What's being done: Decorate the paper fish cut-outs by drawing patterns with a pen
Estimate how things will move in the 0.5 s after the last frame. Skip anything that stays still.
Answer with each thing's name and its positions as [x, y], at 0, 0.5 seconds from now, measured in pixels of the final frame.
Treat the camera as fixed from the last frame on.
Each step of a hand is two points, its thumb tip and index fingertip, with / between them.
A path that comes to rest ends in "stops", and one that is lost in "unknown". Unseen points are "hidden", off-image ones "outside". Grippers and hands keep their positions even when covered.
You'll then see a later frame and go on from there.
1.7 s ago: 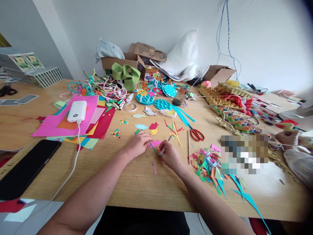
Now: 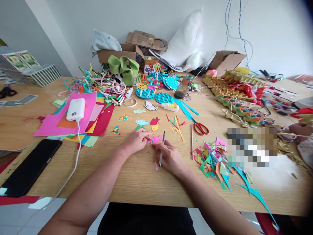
gray pen: [162, 149] [175, 141]
right hand: [160, 154]/[158, 154] [176, 143]/[167, 141]

